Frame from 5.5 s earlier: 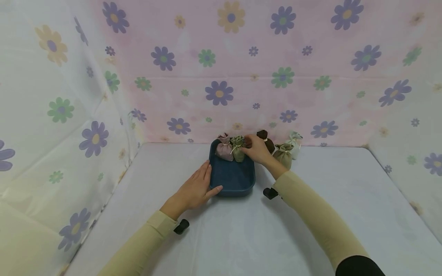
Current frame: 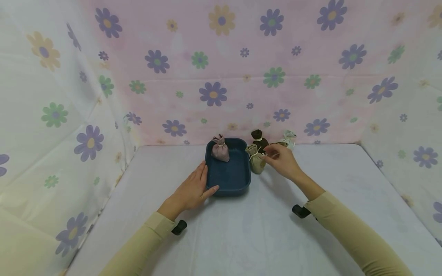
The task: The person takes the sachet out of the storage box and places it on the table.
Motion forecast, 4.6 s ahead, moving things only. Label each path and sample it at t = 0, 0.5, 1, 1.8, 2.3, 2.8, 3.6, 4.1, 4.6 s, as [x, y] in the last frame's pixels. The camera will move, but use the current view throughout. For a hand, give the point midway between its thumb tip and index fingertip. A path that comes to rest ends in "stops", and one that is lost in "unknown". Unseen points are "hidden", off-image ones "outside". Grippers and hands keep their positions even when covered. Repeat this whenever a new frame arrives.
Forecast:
pink drawstring sachet: [220, 150] [220, 150] [220, 150] [220, 150] [220, 151] [220, 152] [219, 155] [229, 154] [253, 157]
right hand: [259, 154] [247, 152] [235, 151] [222, 147] [219, 147] [217, 148] [217, 150] [229, 149] [253, 150]

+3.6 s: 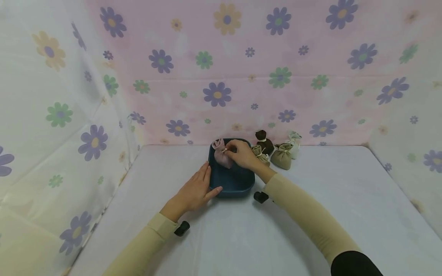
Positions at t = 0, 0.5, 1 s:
pink drawstring sachet: [222, 156] [233, 155] [257, 158]
right hand: [220, 151] [233, 150] [257, 152]

